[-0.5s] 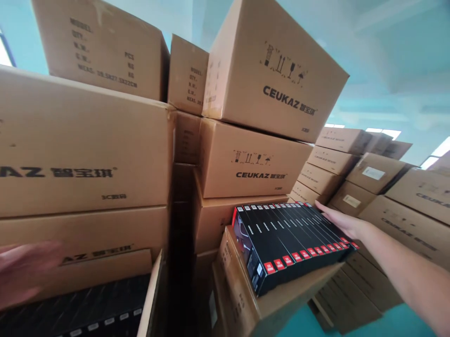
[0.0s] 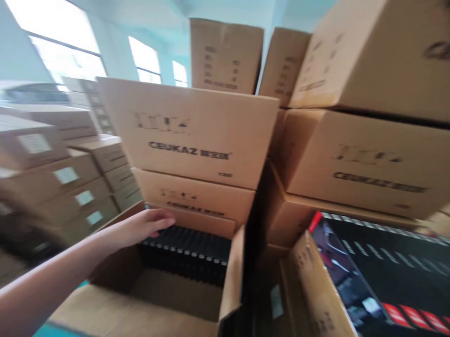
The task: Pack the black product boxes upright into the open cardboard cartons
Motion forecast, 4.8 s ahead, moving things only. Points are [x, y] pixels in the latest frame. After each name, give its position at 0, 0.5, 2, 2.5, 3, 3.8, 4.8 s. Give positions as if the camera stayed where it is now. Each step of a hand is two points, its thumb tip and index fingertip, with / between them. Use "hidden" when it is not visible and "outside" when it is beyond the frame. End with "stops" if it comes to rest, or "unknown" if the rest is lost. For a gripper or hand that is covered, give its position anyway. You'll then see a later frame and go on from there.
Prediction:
pair of black product boxes: [226, 251] [226, 251] [211, 250] outside [289, 230] [289, 230] hidden
left hand: [174, 222]/[173, 224] [127, 246]/[146, 231] [124, 251]/[153, 230] unknown

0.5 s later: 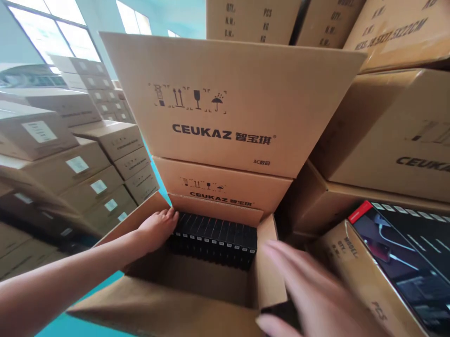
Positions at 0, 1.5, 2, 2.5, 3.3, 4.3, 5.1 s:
pair of black product boxes: [250, 240] [246, 236] hidden [402, 230] [402, 230] hidden hidden
right hand: [243, 296]/[239, 242] [237, 253]/[236, 220] unknown

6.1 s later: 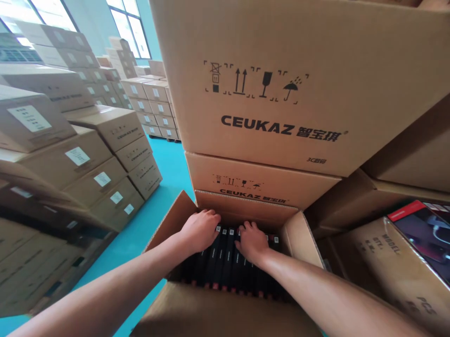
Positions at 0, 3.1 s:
left hand: [214, 232]/[216, 226] [317, 256]/[319, 232]
right hand: [236, 241]/[239, 231] outside/[411, 186]

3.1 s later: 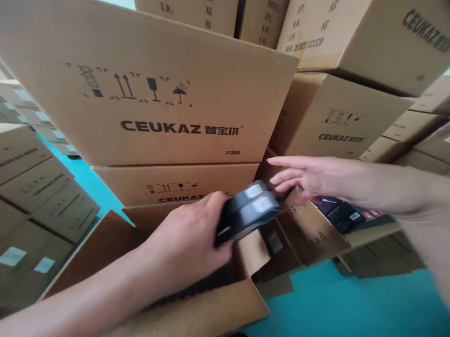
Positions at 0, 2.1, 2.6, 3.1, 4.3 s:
row of black product boxes: [345, 211] [377, 184] [302, 215] [162, 273] [180, 266]
left hand: [227, 236]/[230, 216] [349, 170]/[332, 181] unknown
right hand: [295, 185]/[274, 164] [433, 172]/[412, 178] unknown

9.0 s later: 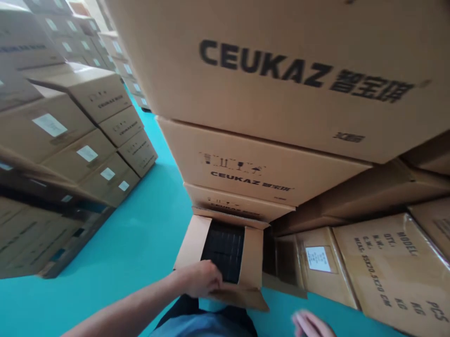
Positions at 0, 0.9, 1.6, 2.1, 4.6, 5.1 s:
open cardboard carton: [221, 260] [219, 266] [216, 269] [221, 266] stops
left hand: [213, 287]/[217, 297] [193, 278]/[185, 236] [189, 290]/[182, 245] [198, 234]/[195, 226] unknown
right hand: [286, 291]/[281, 290] [266, 256]/[263, 250] [208, 257]/[213, 229] [246, 242]/[252, 234] unknown

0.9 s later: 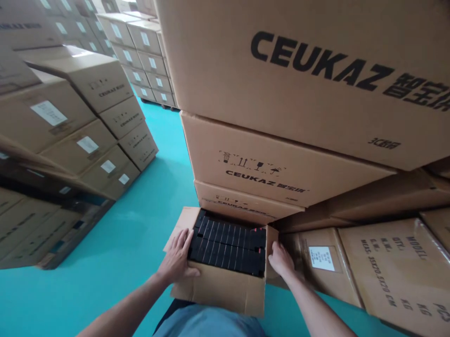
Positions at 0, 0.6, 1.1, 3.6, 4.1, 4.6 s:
left hand: [201, 274]/[192, 232] [197, 286]/[189, 241] [206, 230]/[202, 222] unknown
right hand: [272, 254]/[268, 248] [216, 254]/[220, 226] [252, 239]/[258, 232] unknown

